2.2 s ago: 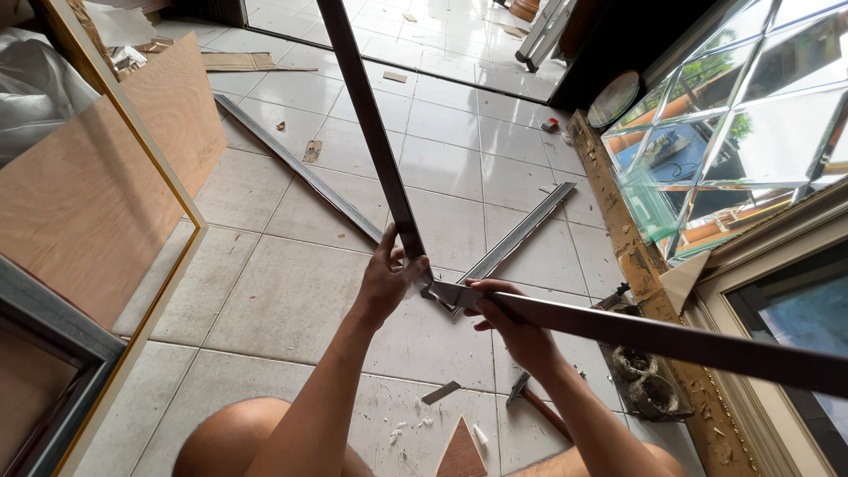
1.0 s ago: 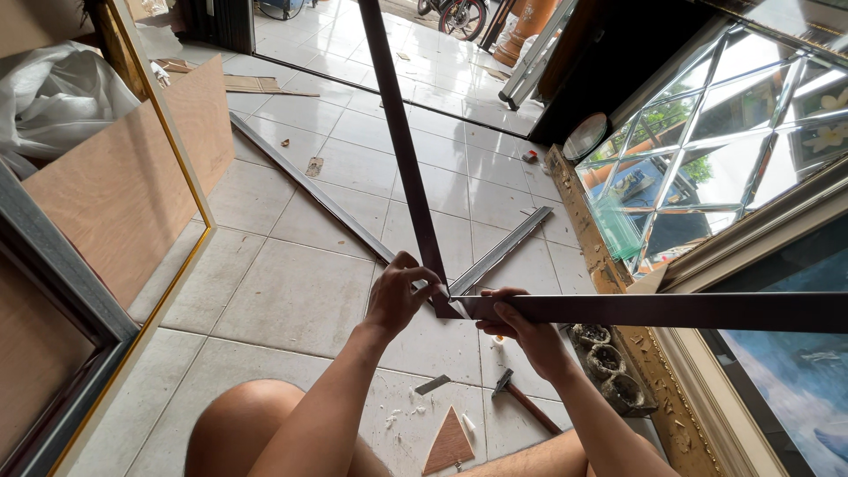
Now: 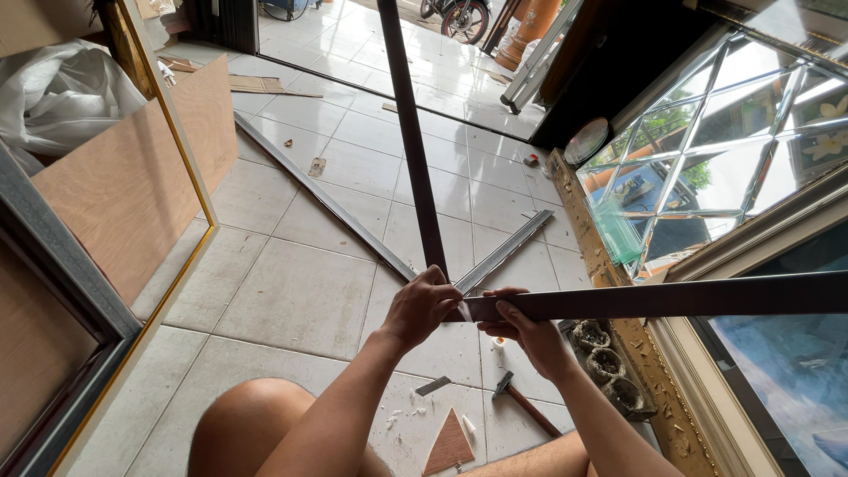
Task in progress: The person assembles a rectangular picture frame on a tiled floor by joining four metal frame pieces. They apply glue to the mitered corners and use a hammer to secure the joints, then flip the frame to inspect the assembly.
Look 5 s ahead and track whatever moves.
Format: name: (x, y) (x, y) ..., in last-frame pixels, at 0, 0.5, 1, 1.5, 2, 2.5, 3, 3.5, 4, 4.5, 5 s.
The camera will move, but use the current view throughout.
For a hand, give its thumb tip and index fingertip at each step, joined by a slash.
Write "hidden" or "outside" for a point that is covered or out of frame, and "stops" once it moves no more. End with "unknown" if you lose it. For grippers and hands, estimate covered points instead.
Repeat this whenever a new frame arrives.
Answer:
L-shaped gray frame half with dark back: (616, 302) (616, 294) (616, 296) (607, 300) (604, 281) (601, 282) (597, 283) (596, 292) (586, 371) (560, 406) (573, 396)
left hand: (460, 309)/(463, 310) (387, 267)/(387, 256) (427, 278)/(433, 281) (411, 273)/(413, 271) (401, 274)/(395, 276) (397, 273)/(391, 277) (400, 271)/(395, 278) (406, 273)/(400, 279) (434, 294)/(411, 280) (428, 298)/(418, 284) (513, 331)/(516, 284)
right hand: (498, 312)/(496, 302) (493, 306)/(490, 295) (489, 312)/(487, 301) (475, 313)/(473, 303) (475, 310)/(475, 302) (481, 308)/(480, 299) (483, 308)/(480, 297) (473, 311)/(471, 301) (472, 355)/(468, 349) (469, 366)/(462, 353) (465, 348)/(460, 345)

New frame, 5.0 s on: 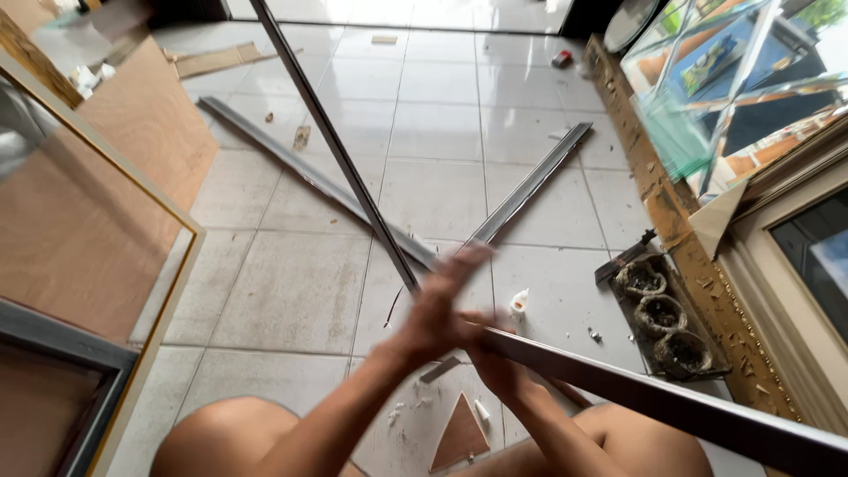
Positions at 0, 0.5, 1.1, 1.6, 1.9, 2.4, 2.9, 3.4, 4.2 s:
L-shaped gray frame half with dark back: (596, 379) (703, 125) (775, 134) (605, 180) (567, 177) (510, 175) (485, 185) (497, 171) (493, 143)
L-shaped gray frame half: (527, 193) (527, 193) (527, 193) (517, 201) (500, 207) (440, 226) (415, 221) (428, 232) (346, 262)
left hand: (499, 320)/(493, 263) (569, 216)/(593, 147) (517, 177)/(499, 132) (471, 278)/(466, 259) (441, 281)/(435, 255) (331, 266)/(343, 241) (472, 186)/(484, 221) (428, 255)/(444, 227) (320, 262)/(340, 257)
right hand: (460, 334)/(456, 330) (499, 219)/(492, 211) (663, 128)/(654, 127) (553, 178)/(553, 166) (536, 174)/(531, 163) (489, 177)/(485, 162) (494, 206)/(481, 218) (512, 298)/(508, 301) (508, 246)/(520, 248)

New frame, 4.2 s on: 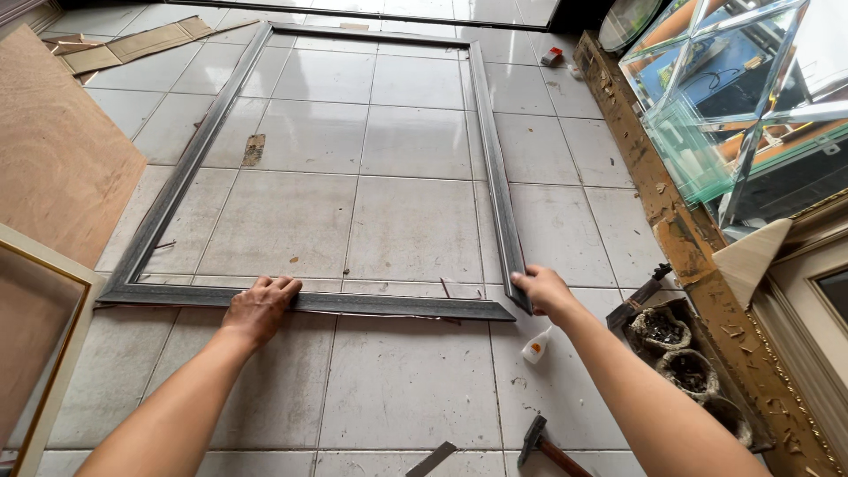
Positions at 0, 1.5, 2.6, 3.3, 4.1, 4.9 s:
L-shaped gray frame half with dark back: (493, 159) (500, 235) (500, 235) (500, 235) (511, 177) (518, 195)
L-shaped gray frame half: (311, 303) (255, 382) (255, 382) (255, 382) (295, 275) (303, 283)
large cream and gold frame: (40, 325) (40, 325) hidden outside stops
left hand: (280, 304)/(304, 295) outside unknown
right hand: (506, 277)/(518, 276) (25, 413)/(54, 413) unknown

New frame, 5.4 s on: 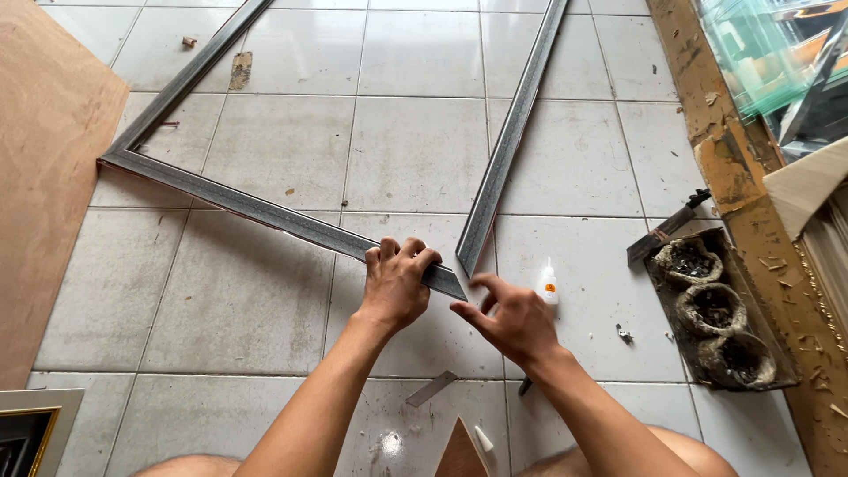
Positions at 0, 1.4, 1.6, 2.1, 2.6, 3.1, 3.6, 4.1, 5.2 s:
L-shaped gray frame half: (285, 219) (280, 249) (281, 247) (285, 250) (281, 250) stops
small metal cutter blade: (431, 388) (460, 286) (460, 290) (437, 292) (431, 288) (432, 291) (431, 289) (430, 283) (427, 281)
left hand: (417, 297)/(436, 272) (405, 319)/(416, 288) (406, 316)/(416, 287) (413, 314)/(416, 294) stops
right hand: (456, 310)/(472, 294) (456, 301)/(466, 271) (450, 309)/(458, 283) (445, 302)/(435, 281) (440, 294)/(432, 281) (440, 300)/(435, 287) (441, 296)/(434, 282) stops

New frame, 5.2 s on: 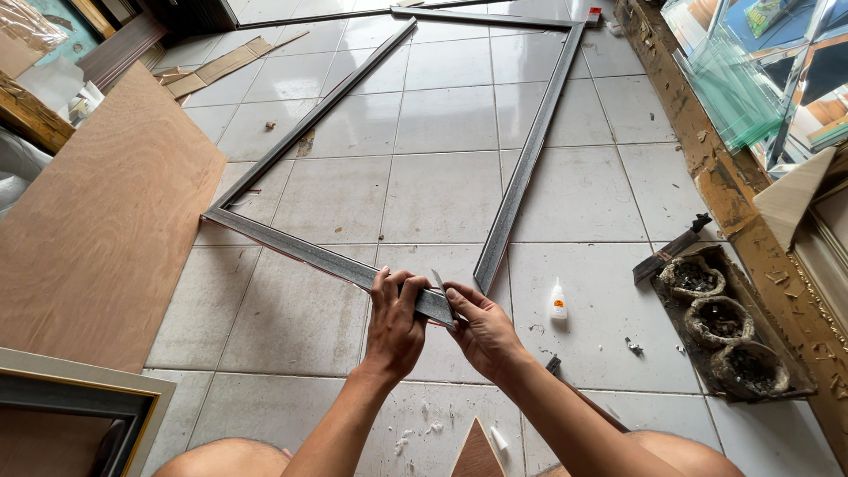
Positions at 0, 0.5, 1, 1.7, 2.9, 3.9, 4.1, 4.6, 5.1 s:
L-shaped gray frame half with dark back: (534, 144) (534, 144) (534, 144) (534, 144) (534, 144) (521, 145) (515, 152) (513, 153) (525, 164)
L-shaped gray frame half: (325, 261) (322, 259) (321, 259) (322, 261) (324, 261) (329, 249) (333, 240) (334, 250) (331, 264)
small metal cutter blade: (440, 288) (460, 277) (439, 280) (439, 283) (471, 325) (490, 359) stops
left hand: (429, 316)/(430, 297) (426, 310)/(426, 291) (425, 312)/(425, 293) (429, 315)/(431, 297) (430, 316)/(431, 295) (412, 273)/(411, 280) (416, 263)/(421, 272) (429, 288)/(424, 291) (437, 311)/(427, 322)
right hand: (451, 297)/(446, 289) (459, 301)/(458, 277) (444, 301)/(441, 284) (444, 302)/(440, 286) (485, 337)/(475, 324) (469, 284)/(476, 289) (429, 337)/(459, 312) (470, 289)/(469, 269) (485, 318)/(475, 311)

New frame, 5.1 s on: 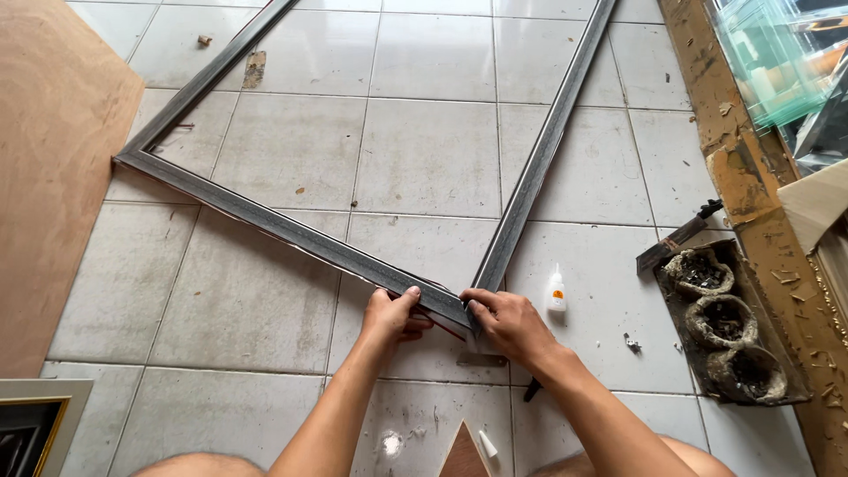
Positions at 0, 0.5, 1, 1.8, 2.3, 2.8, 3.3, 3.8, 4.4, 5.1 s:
L-shaped gray frame half with dark back: (551, 133) (544, 145) (541, 148) stops
left hand: (419, 295)/(406, 304) (462, 338)/(444, 292) (465, 357)/(445, 306) (467, 353)/(448, 296) (461, 343)/(450, 291) (466, 347)/(449, 288) (467, 348)/(447, 287) (469, 350)/(447, 287) stops
right hand: (477, 309)/(464, 297) (473, 308)/(460, 296) (471, 313)/(457, 299) (479, 307)/(463, 289) (476, 281)/(471, 274) (475, 278)/(470, 273) (474, 278)/(469, 272) (476, 281)/(471, 276) (475, 282)/(468, 277) (484, 284)/(468, 275)

